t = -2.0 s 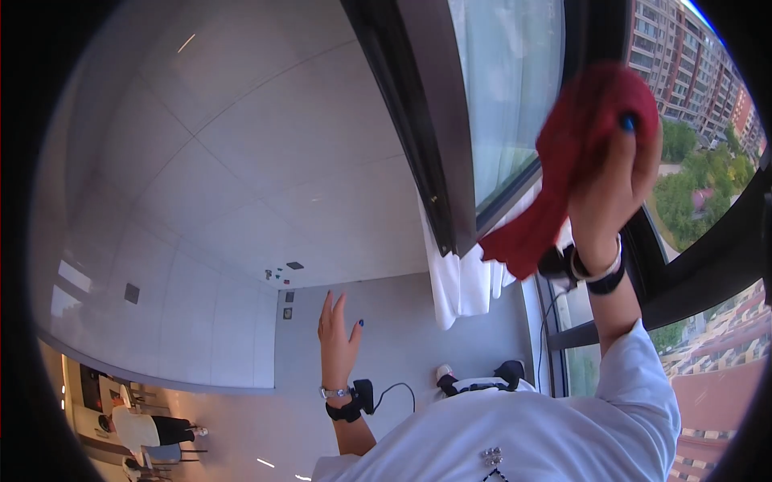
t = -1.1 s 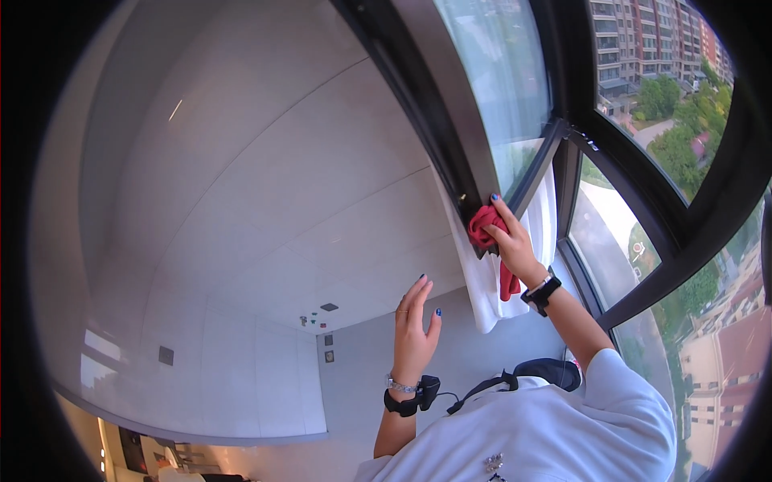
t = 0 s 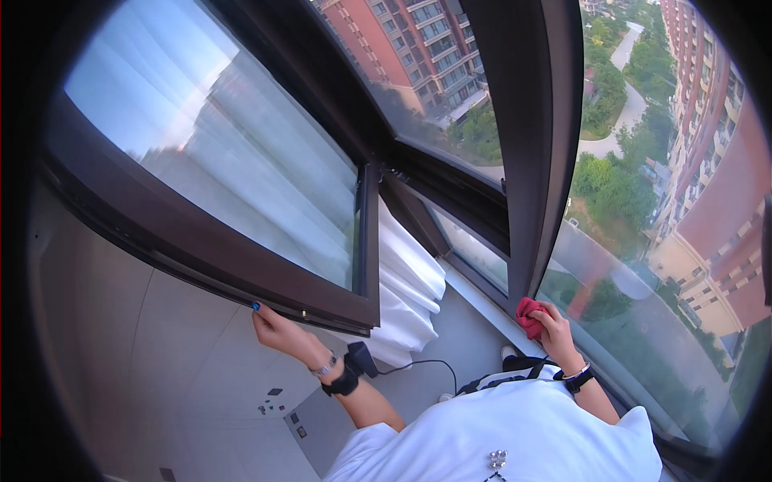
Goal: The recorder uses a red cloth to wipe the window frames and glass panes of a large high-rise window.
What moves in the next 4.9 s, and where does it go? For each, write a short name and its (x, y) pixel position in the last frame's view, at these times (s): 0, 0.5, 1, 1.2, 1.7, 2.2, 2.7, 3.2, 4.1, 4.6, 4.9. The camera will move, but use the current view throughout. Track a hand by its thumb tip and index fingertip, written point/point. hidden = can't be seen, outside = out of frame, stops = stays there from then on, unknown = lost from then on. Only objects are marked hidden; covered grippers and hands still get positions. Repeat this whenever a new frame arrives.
red cloth: (530, 316) (508, 312) (523, 311) (529, 310) (563, 345) (533, 455) outside outside hidden hidden hidden
dark-framed window sash: (229, 157) (341, 61) outside (360, 10) (433, 68) (433, 65) hidden hidden hidden hidden hidden
left hand: (253, 306)/(272, 300) (431, 210)/(430, 178) (482, 148)/(474, 117) (479, 153)/(472, 126) (453, 174)/(457, 152) (503, 195)/(502, 169) (550, 444)/(601, 439) outside unknown
right hand: (542, 326)/(531, 314) (524, 325)/(514, 311) (531, 324)/(524, 311) (531, 326)/(525, 312) (557, 358)/(566, 347) (523, 465)/(535, 459) outside outside unknown

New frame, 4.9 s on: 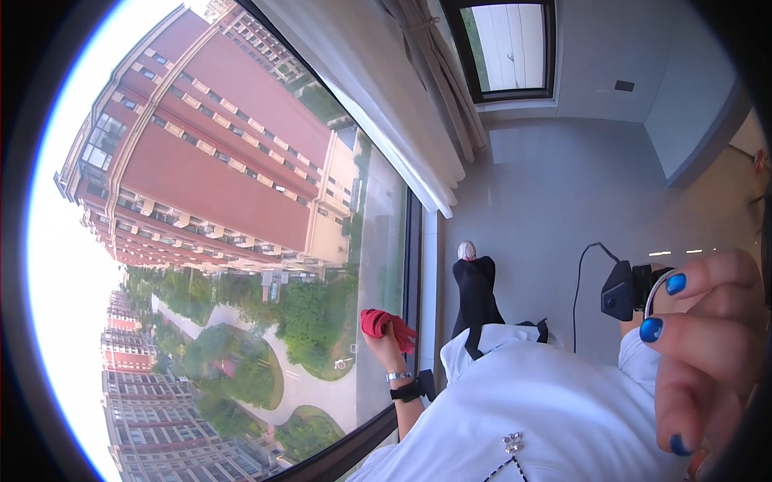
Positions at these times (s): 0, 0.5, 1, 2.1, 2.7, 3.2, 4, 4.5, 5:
red cloth: (385, 327) (376, 190) (391, 211) (420, 150) (423, 154) (401, 198) (399, 177) (394, 196) (422, 178)
dark-framed window sash: hidden hidden hidden (291, 7) (291, 7) (291, 7) (291, 7) (284, 9) (266, 37)
white sheer curtain: (380, 102) (380, 102) (380, 102) outside outside (387, 4) outside stops
left hand: (389, 322)/(377, 318) (383, 191)/(350, 176) (400, 200)/(375, 189) (426, 152)/(392, 143) (430, 154)/(397, 145) (409, 194)/(375, 202) (390, 173)/(396, 173) (400, 195)/(379, 200) (425, 175)/(392, 183)

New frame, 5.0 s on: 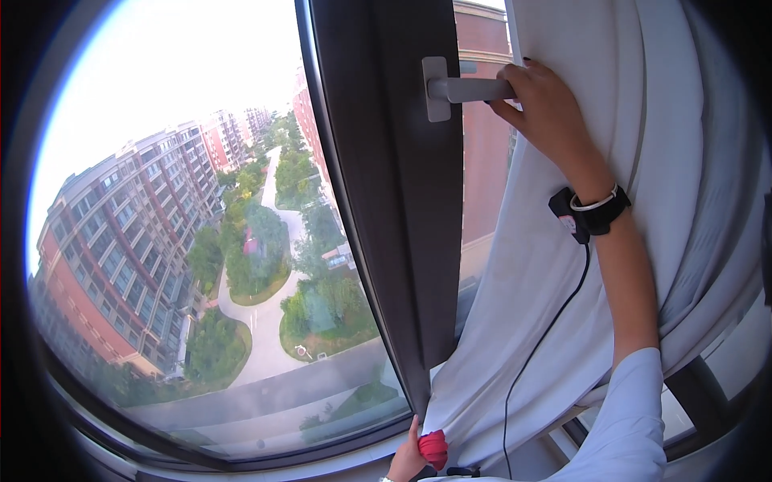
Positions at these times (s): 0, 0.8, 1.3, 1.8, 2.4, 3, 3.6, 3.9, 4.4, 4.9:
red cloth: (433, 448) (407, 399) (395, 292) (329, 165) (598, 12) outside outside (373, 112) (438, 153) (436, 164)
dark-framed window sash: (485, 157) (483, 143) (483, 143) (483, 143) (440, 142) (426, 140) (439, 153) (446, 153) (452, 144) (442, 158)
white sheer curtain: (579, 253) (619, 218) (585, 220) (538, 161) (619, 197) (547, 190) stops
left hand: (439, 449)/(413, 419) (414, 400)/(404, 371) (409, 289)/(393, 256) (294, 166)/(331, 137) (414, 169)/(429, 119) (423, 194)/(400, 168) (391, 190)/(389, 155) (353, 222)/(372, 170) (353, 278)/(358, 242) (413, 301)/(414, 262)
right hand: (492, 97)/(500, 75) (595, 99)/(615, 65) (624, 68)/(640, 64) (347, 222)/(299, 170) (595, 5)/(600, 2) outside (403, 14)/outside (394, 125)/(383, 96) (421, 156)/(433, 129) (420, 159)/(433, 130)

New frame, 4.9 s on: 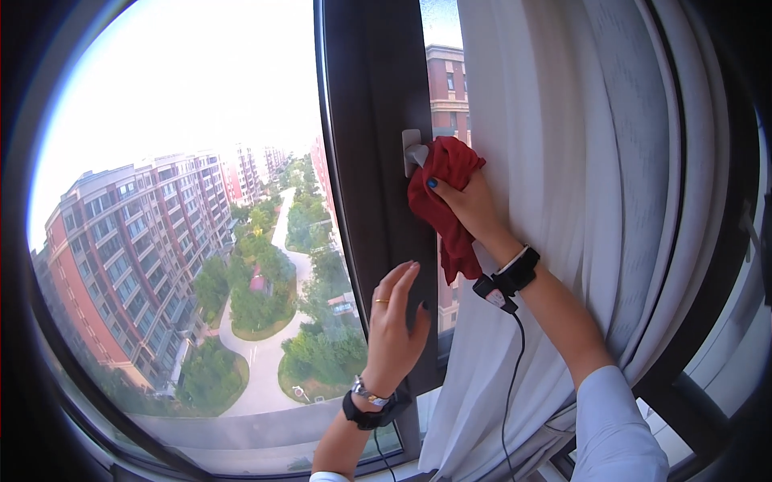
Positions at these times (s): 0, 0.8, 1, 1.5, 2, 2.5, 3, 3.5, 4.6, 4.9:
red cloth: (444, 187) (449, 148) (448, 146) (589, 167) (738, 270) outside outside outside (663, 267) (754, 217)
dark-framed window sash: (449, 181) (451, 205) (452, 205) (524, 197) (602, 181) (629, 224) (638, 230) (642, 255) (640, 211) (646, 206)
left hand: (417, 312)/(420, 269) (383, 353)/(383, 315) (375, 351)/(376, 312) (485, 367)/(469, 296) (556, 417)/(560, 349) (541, 460)/(562, 414) (564, 449)/(573, 400) (604, 455)/(625, 416) (655, 347)/(676, 309) (742, 299)/(756, 221)
right hand: (429, 180)/(441, 157) (444, 168)/(453, 143) (443, 165)/(455, 142) (578, 194)/(572, 132) (705, 277)/(736, 259) outside outside outside (663, 417)/(662, 375) (611, 437)/(617, 399)

